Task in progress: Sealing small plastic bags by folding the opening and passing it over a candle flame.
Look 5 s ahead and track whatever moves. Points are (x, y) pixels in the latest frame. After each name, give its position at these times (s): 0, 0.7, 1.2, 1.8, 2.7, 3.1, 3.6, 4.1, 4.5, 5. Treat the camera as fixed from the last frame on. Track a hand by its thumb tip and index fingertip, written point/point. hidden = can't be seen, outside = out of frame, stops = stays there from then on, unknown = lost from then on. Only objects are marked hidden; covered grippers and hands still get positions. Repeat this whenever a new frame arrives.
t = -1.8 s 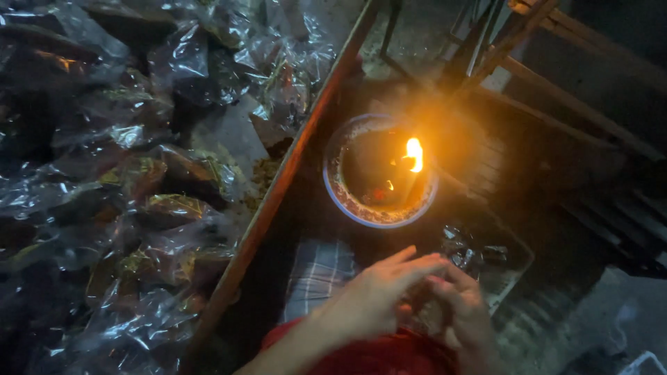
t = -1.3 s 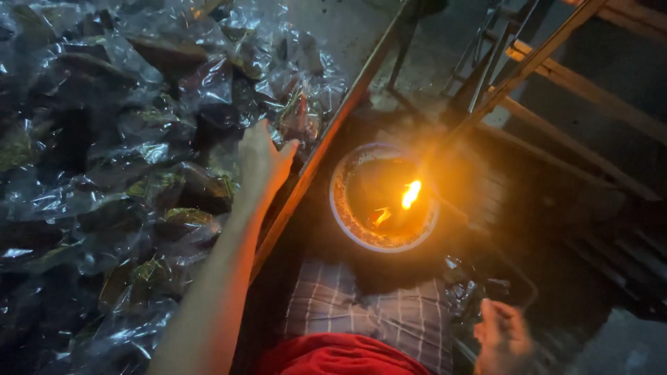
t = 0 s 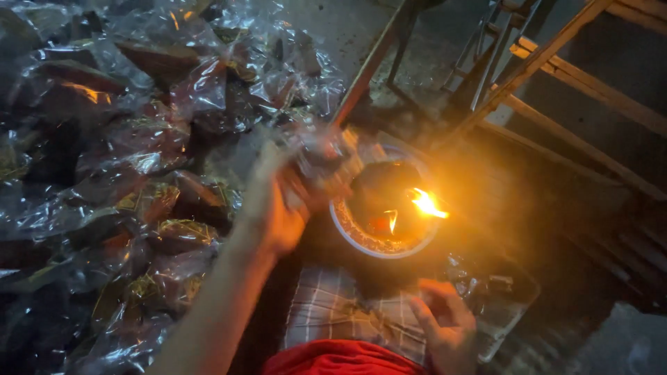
small clear plastic bag with brown contents: (323, 165) (410, 292) (404, 294) (399, 297) (382, 292) (382, 292) (386, 311) (363, 321) (384, 338) (357, 329)
left hand: (301, 140)/(325, 148) (390, 286)/(380, 286) (386, 275)/(383, 277) (379, 287)/(378, 286) (368, 267)/(372, 270) (368, 255)/(362, 257) (387, 297)/(391, 274) (379, 283)/(370, 295) (403, 320)/(400, 330) (343, 318)/(363, 307)
right hand: (414, 302)/(423, 285) (429, 303)/(435, 261) (412, 295)/(412, 294) (431, 295)/(433, 294) (405, 285)/(407, 287) (417, 286)/(422, 310) (406, 290)/(421, 293) (508, 327)/(516, 307) (378, 325)/(364, 303) (384, 323)/(354, 318)

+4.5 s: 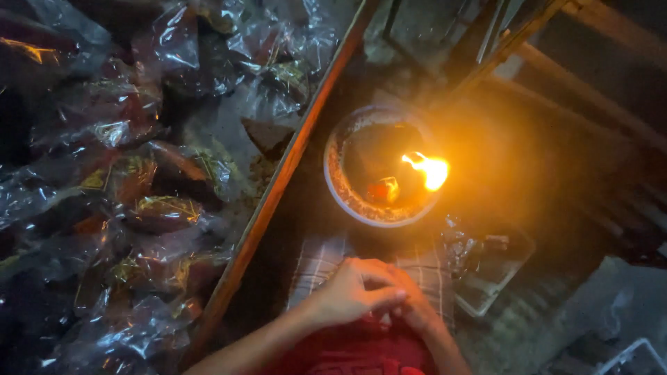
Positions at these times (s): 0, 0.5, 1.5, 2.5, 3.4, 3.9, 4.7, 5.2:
small clear plastic bag with brown contents: (384, 312) (355, 306) (398, 289) (393, 288) (407, 218) (408, 217) (408, 275) (406, 273)
left hand: (402, 294)/(399, 304) (341, 293)/(361, 281) (380, 270)/(375, 269) (396, 281)/(397, 256) (420, 183)/(427, 203) (421, 203)/(427, 216) (417, 296)/(418, 245) (406, 289)/(426, 249)
right hand: (376, 297)/(361, 276) (383, 298)/(351, 293) (427, 272)/(432, 260) (410, 267)/(425, 267) (467, 281)/(465, 273) (456, 278)/(456, 272) (427, 287)/(427, 298) (413, 289)/(423, 270)

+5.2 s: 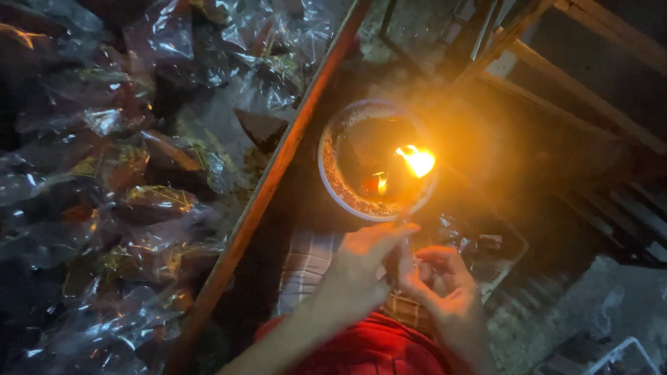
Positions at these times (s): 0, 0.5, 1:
small clear plastic bag with brown contents: (401, 260) (481, 262) hidden
left hand: (401, 277)/(421, 235) (315, 174)/(327, 150) (132, 20)/(135, 21)
right hand: (407, 277)/(418, 259) (506, 257)/(521, 256) (450, 265)/(454, 255)

